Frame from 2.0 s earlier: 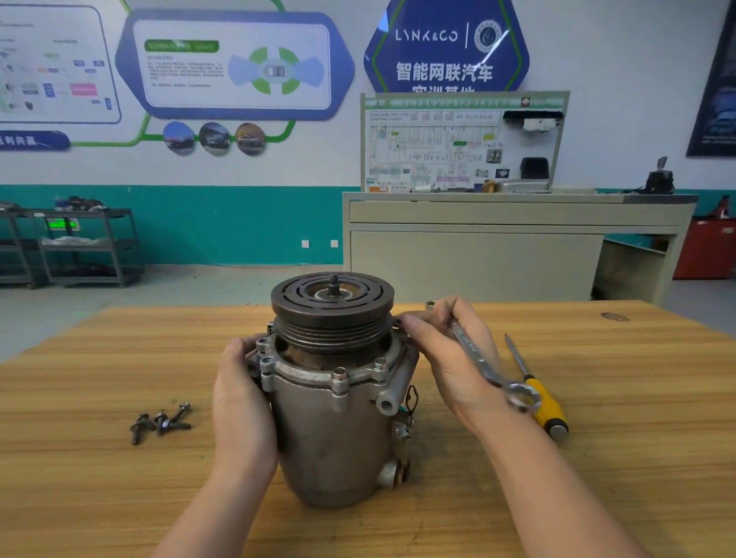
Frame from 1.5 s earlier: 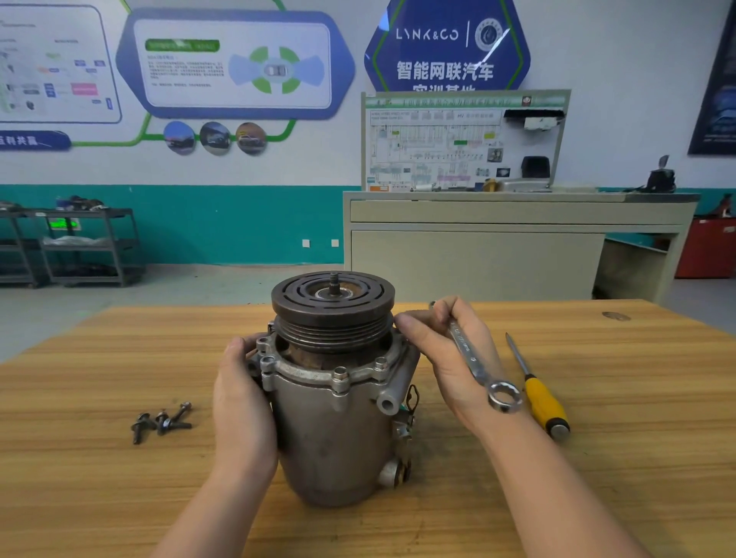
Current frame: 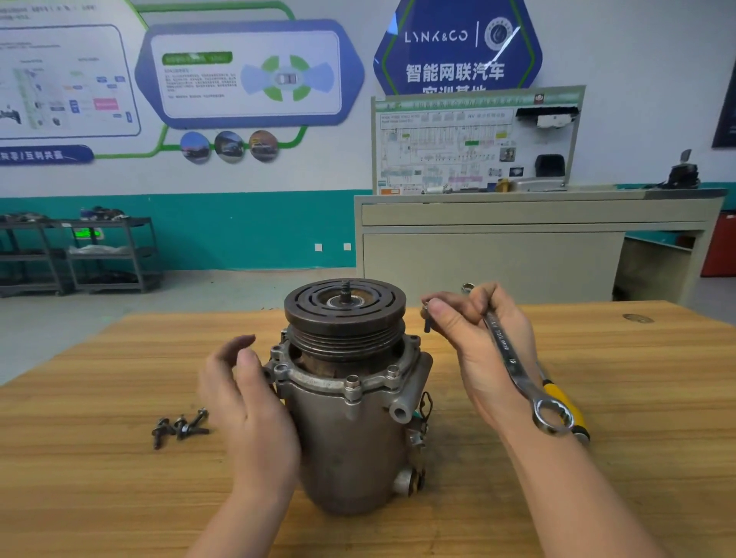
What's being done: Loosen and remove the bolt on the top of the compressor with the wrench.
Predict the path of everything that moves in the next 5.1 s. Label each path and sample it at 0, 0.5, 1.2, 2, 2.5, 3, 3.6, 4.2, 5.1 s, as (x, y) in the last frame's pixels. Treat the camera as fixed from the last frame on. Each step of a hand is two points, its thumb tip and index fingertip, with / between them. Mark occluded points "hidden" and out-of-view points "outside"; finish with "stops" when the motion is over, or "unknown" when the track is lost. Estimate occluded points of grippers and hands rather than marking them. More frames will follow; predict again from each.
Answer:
silver offset ring wrench: (506, 351) (540, 435) (575, 403) (497, 339) (572, 390) (568, 411) (568, 336) (558, 404) (519, 459)
dark flanged bolt: (427, 319) (381, 387) (241, 453) (144, 498) stops
dark flanged bolt: (392, 372) (392, 372) (392, 372) (398, 365) (399, 363) (375, 381) (375, 381) (403, 365) (395, 368)
left hand: (242, 350)/(259, 338) (391, 401)/(382, 366) (203, 422)/(184, 428) (363, 424)/(254, 339) (356, 425)/(275, 357) (311, 401)/(264, 359) (297, 397)/(273, 354) (293, 381)/(300, 353) (272, 348)/(330, 351)
right hand: (427, 308)/(469, 309) (386, 370)/(470, 364) (450, 359)/(448, 345) (439, 334)/(447, 342) (442, 321)/(460, 379) (457, 334)/(473, 386) (482, 301)/(508, 339) (456, 342)/(486, 390) (416, 345)/(435, 426)

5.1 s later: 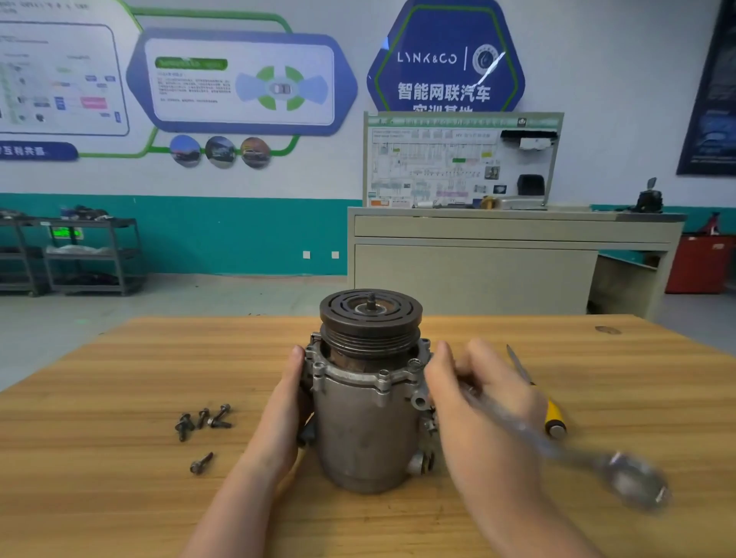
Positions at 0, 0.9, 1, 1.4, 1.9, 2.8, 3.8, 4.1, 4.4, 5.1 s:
silver offset ring wrench: (517, 428) (555, 363) (554, 375) (519, 456) (518, 319) (498, 339) (534, 368) (495, 319) (543, 350) (478, 322)
right hand: (437, 345)/(455, 405) (476, 320)/(482, 368) (467, 323)/(468, 376) (443, 361)/(457, 413) (481, 285)/(486, 311) (451, 319)/(463, 343) (460, 334)/(483, 366) (459, 287)/(464, 314) (456, 314)/(467, 357) (448, 296)/(458, 320)

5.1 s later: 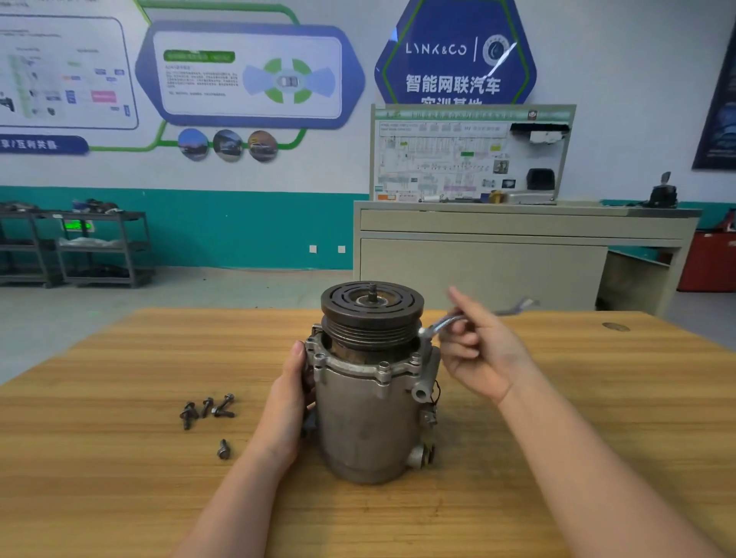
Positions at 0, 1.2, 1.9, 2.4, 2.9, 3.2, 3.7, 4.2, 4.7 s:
silver offset ring wrench: (481, 315) (547, 321) (517, 343) (544, 344) (549, 407) (474, 316) (536, 355) (487, 328) (555, 335)
right hand: (451, 288)/(460, 312) (478, 286)/(507, 321) (456, 323)/(478, 345) (455, 308)/(475, 352) (447, 339)/(469, 383) (446, 294)/(449, 317) (431, 311)/(460, 366) (446, 311)/(451, 333) (468, 299)/(461, 339)

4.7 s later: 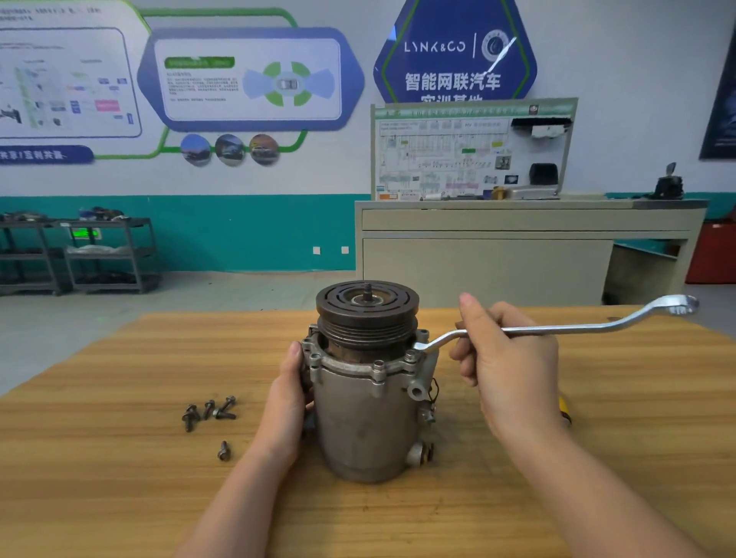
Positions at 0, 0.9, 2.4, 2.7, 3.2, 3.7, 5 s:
silver offset ring wrench: (550, 330) (496, 302) (537, 317) (502, 425) (480, 307) (528, 338) (532, 417)
right hand: (462, 295)/(455, 336) (456, 272)/(457, 298) (452, 290)/(456, 340) (415, 331)/(450, 387) (443, 280)/(451, 308) (433, 302)/(455, 356) (438, 338)/(464, 386)

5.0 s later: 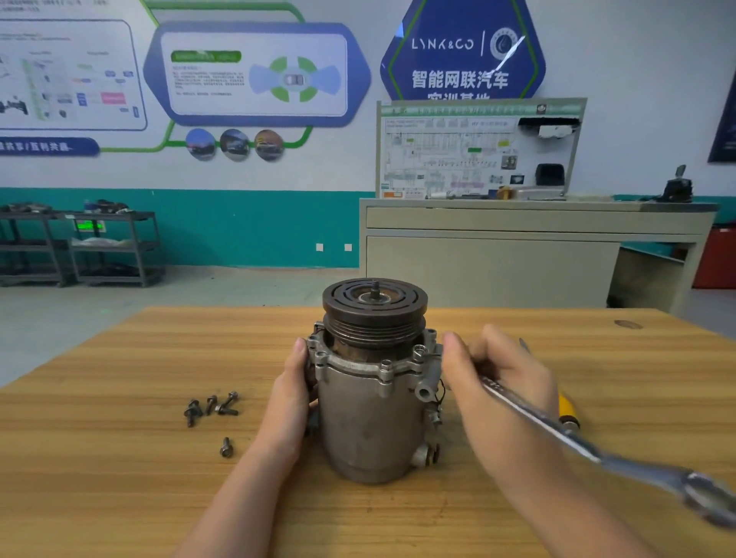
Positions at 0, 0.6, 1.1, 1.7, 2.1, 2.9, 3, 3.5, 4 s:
silver offset ring wrench: (546, 423) (544, 316) (539, 358) (553, 368) (488, 296) (560, 414) (547, 357) (539, 304) (487, 378)
right hand: (448, 339)/(475, 389) (478, 282)/(488, 303) (428, 303)/(460, 357) (472, 332)/(472, 349) (463, 269)/(470, 294) (461, 333)/(493, 386) (465, 319)/(496, 359) (462, 282)/(505, 313) (405, 317)/(455, 370)

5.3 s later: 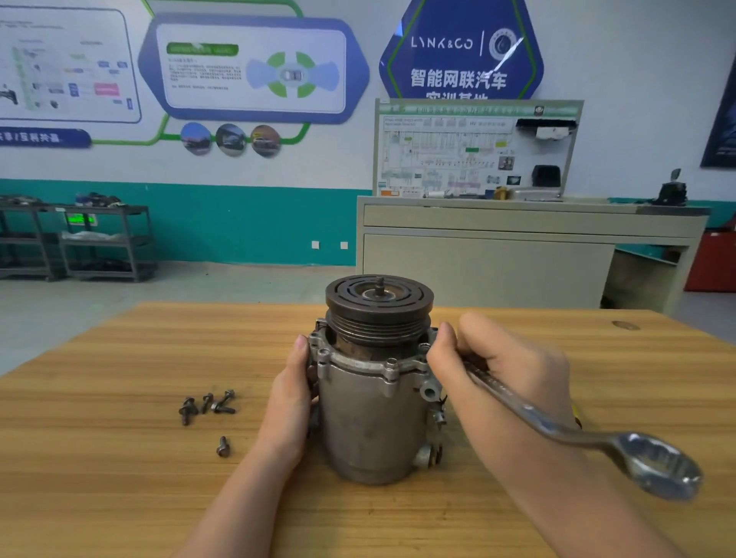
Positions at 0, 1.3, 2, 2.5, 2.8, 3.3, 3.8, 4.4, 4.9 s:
silver offset ring wrench: (517, 405) (543, 308) (499, 330) (509, 302) (539, 301) (495, 369) (496, 307) (550, 316) (526, 354)
grey metal compressor with pulley: (376, 380) (389, 342) (388, 345) stops
dark flanged bolt: (423, 350) (427, 317) stops
left hand: (312, 331)/(347, 339) (429, 333)/(346, 275) (422, 338)/(339, 269) (414, 340)/(339, 267) (414, 340)/(338, 267) (418, 341)/(337, 275) stops
right hand: (434, 329)/(472, 380) (472, 277)/(487, 306) (440, 286)/(469, 321) (459, 280)/(491, 306) (469, 289)/(488, 313) (442, 296)/(469, 328) (465, 284)/(484, 307) (481, 270)/(489, 322) (459, 289)/(480, 331)

